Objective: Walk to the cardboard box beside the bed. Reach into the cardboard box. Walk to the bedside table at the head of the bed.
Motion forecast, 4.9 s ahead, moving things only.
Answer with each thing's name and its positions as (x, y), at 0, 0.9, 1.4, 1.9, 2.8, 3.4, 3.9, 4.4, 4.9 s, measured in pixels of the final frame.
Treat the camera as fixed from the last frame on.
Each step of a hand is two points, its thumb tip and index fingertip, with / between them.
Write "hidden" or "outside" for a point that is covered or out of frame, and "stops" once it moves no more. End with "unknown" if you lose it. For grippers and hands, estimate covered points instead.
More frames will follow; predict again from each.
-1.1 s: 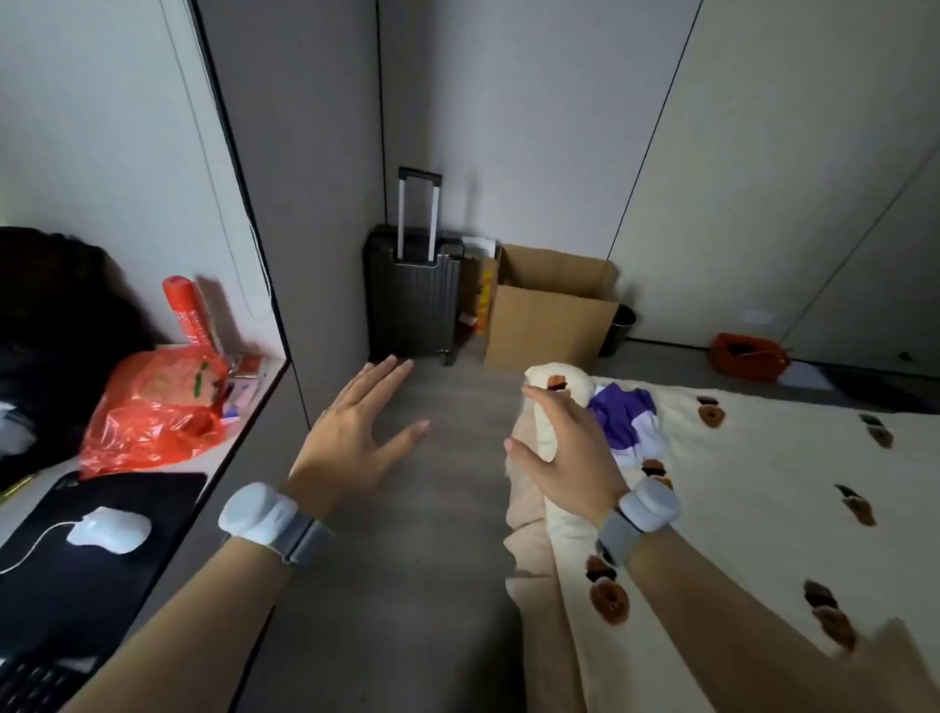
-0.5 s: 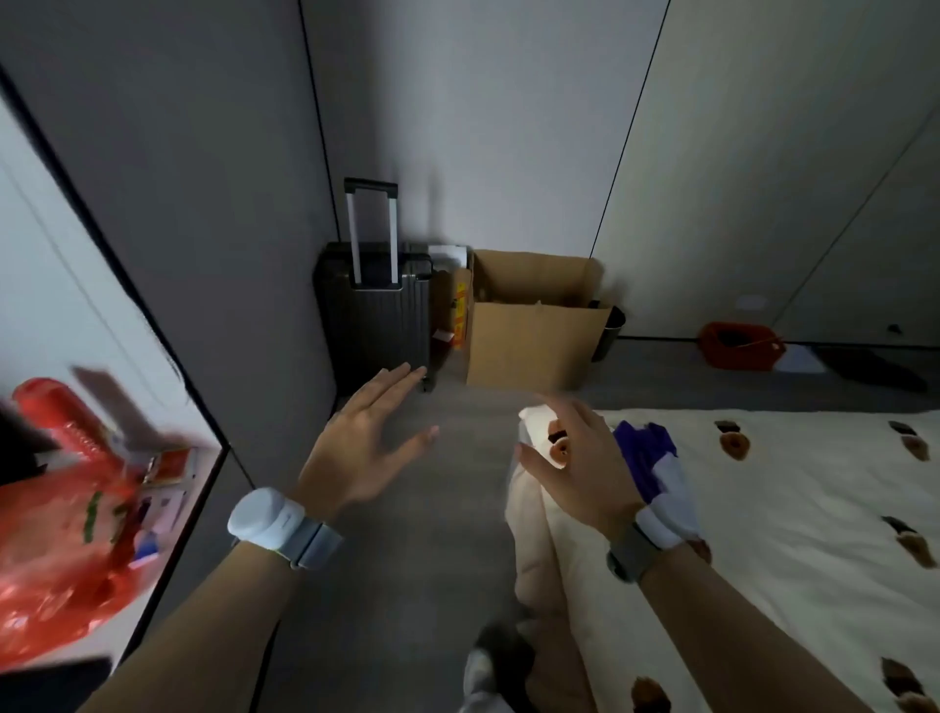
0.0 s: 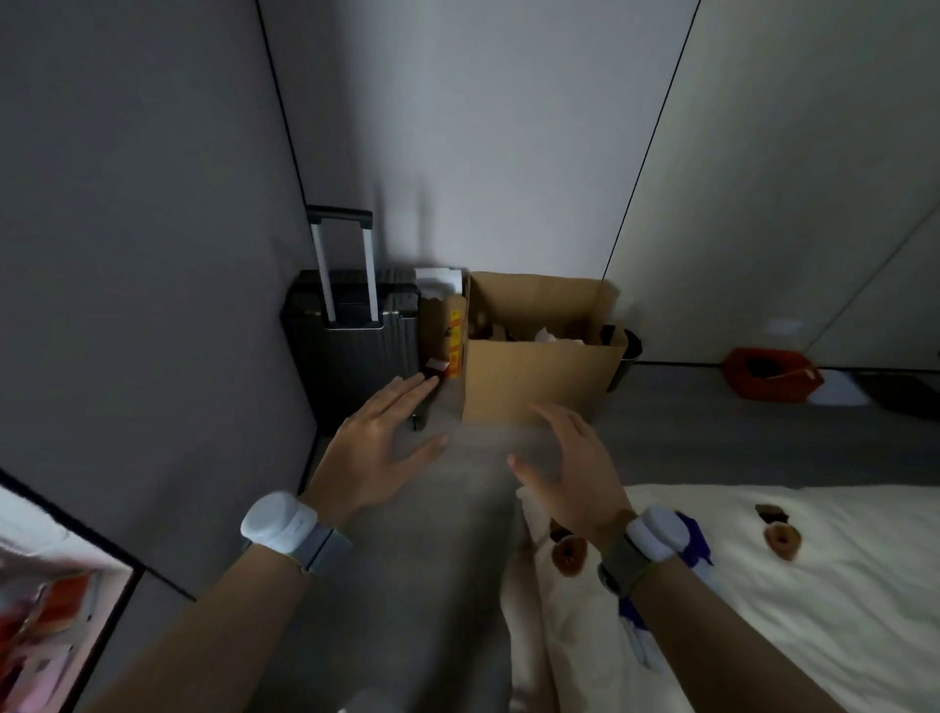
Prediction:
left hand: (446, 434)/(433, 370) (546, 240)/(554, 222) (676, 220)/(687, 213) (793, 212)/(814, 203) outside outside outside outside outside
right hand: (513, 451)/(533, 400) (581, 273)/(606, 264) (690, 255)/(718, 246) (809, 239)/(843, 239) outside outside outside outside outside

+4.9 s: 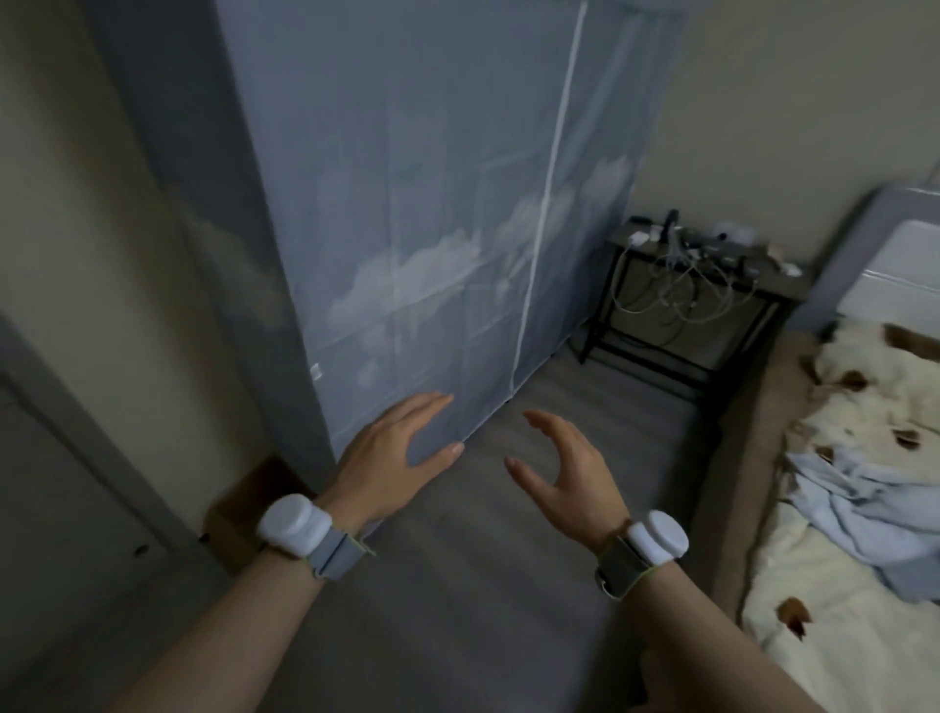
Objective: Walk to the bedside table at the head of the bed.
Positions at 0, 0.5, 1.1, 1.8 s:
left hand: (460, 445)/(448, 397) (622, 330)/(623, 299) (693, 258)/(692, 239) (712, 201)/(715, 190)
right hand: (509, 460)/(527, 416) (653, 361)/(674, 341) (725, 278)/(741, 269) (736, 219)/(750, 211)

